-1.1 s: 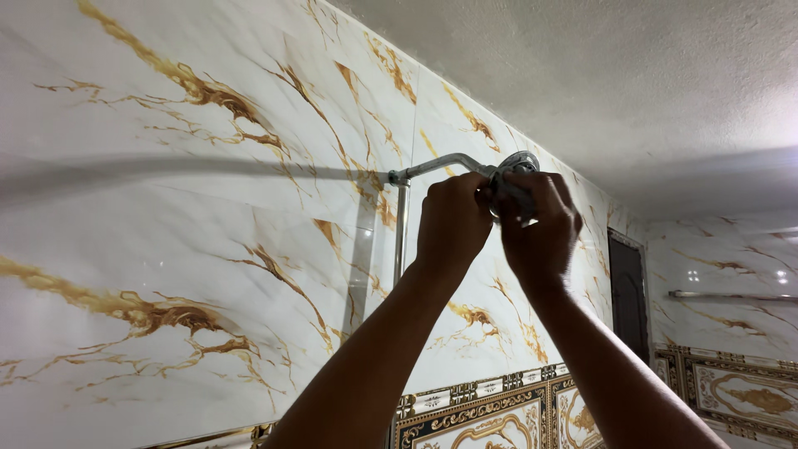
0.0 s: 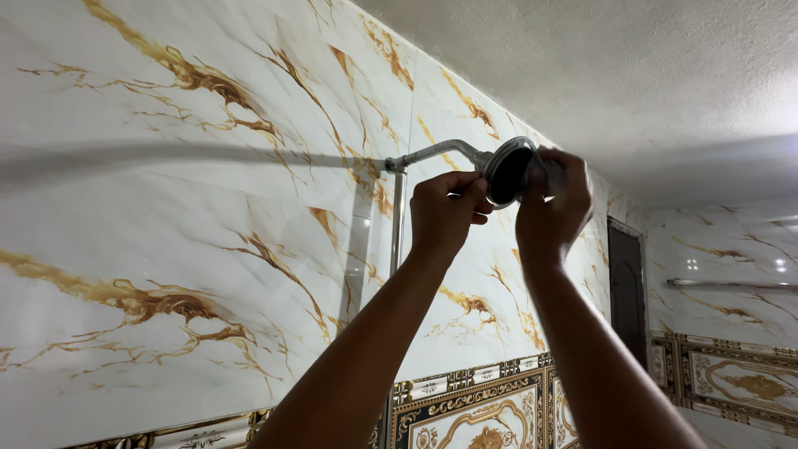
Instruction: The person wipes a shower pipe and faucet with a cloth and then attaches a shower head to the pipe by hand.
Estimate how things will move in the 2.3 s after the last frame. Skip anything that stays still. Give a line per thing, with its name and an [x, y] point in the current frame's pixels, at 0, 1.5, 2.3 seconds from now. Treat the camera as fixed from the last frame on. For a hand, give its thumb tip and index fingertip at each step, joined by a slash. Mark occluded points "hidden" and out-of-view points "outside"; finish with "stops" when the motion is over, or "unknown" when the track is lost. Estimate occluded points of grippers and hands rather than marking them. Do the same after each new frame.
small grey cloth: [549, 176] [448, 149] [412, 206]
left hand: [482, 181]/[484, 176] [429, 160]/[448, 139] [395, 221]/[407, 196]
right hand: [539, 169]/[543, 157] [465, 230]/[463, 203] [392, 281]/[390, 288]

